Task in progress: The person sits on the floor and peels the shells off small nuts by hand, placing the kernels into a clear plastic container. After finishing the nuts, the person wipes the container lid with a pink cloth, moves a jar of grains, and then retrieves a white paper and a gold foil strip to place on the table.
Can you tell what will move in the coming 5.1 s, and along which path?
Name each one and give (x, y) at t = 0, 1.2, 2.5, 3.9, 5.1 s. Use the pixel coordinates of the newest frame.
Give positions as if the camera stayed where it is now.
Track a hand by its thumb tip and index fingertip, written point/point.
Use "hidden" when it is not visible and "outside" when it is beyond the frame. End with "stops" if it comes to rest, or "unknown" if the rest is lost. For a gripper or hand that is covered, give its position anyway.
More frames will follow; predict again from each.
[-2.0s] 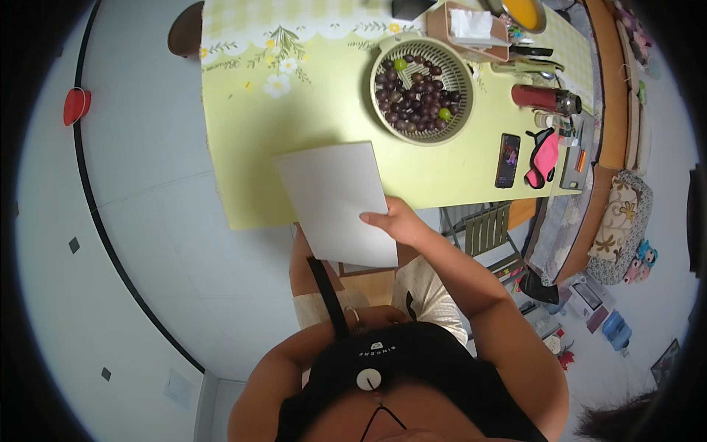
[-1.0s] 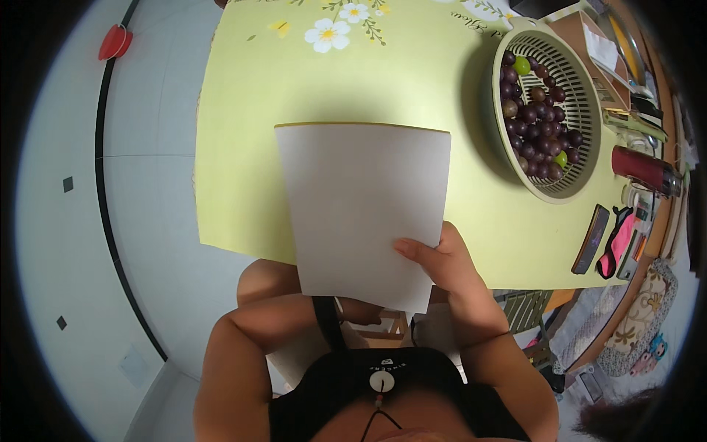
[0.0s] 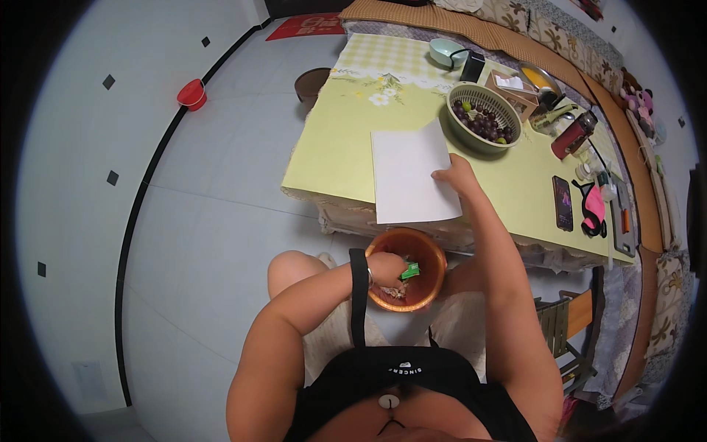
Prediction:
left hand: (399, 286)/(396, 276) (395, 222)/(394, 201) (387, 197)/(385, 198) (377, 177)/(375, 164) (412, 212)/(411, 175)
right hand: (435, 174)/(439, 161) (445, 214)/(441, 191) (450, 199)/(449, 196) (441, 164)/(441, 161) (417, 182)/(419, 163)

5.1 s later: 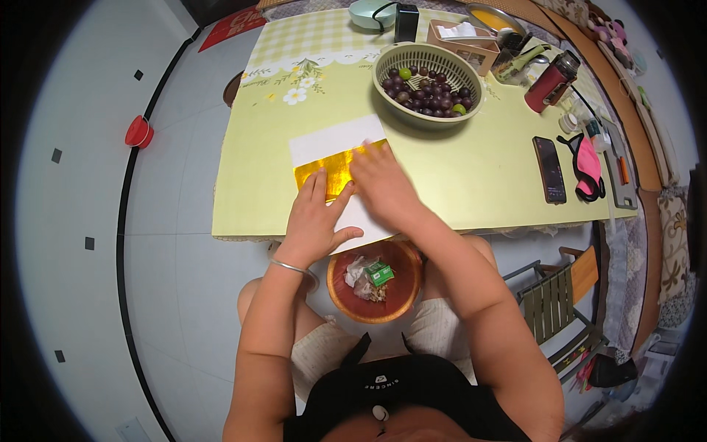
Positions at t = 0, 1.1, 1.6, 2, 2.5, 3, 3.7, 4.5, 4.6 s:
white remote control: hidden hidden hidden (496, 33) (444, 48) (361, 86) (341, 126) stops
left hand: (360, 230)/(349, 184) (339, 205)/(324, 185) (336, 201)/(321, 183) (336, 204)/(318, 185) (336, 205)/(318, 186) (337, 203)/(320, 183) (336, 202)/(320, 184) (310, 187)/(298, 169) (308, 185)/(297, 169)
right hand: (360, 190)/(357, 165) (392, 181)/(396, 151) (510, 59)/(511, 51) (507, 35)/(505, 25) (509, 24)/(507, 21) (395, 69)/(390, 74) (387, 142)/(387, 131) (386, 171)/(394, 141) (386, 171)/(394, 141)

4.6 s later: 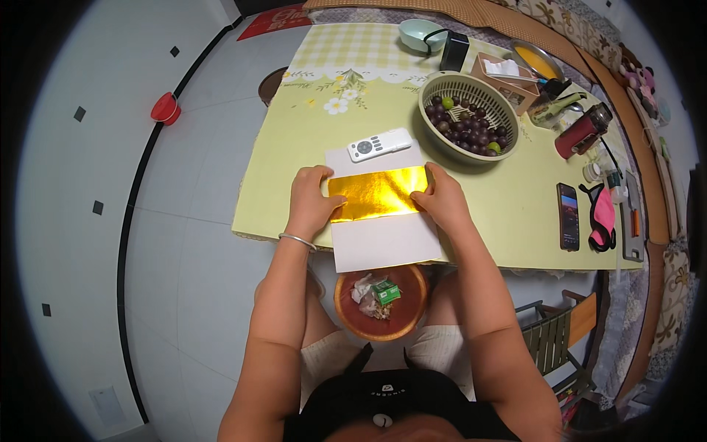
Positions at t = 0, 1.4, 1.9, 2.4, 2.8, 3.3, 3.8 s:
left hand: (338, 198)/(329, 180) (332, 201)/(335, 199) (333, 207)/(333, 206) (337, 213)/(329, 217) (336, 217)/(328, 220) (353, 220)/(378, 208) (362, 228)/(372, 206)
right hand: (416, 197)/(428, 168) (426, 181)/(427, 183) (429, 186)/(433, 190) (432, 201)/(436, 203) (433, 207)/(440, 205) (432, 204)/(434, 190) (373, 264)/(380, 206)

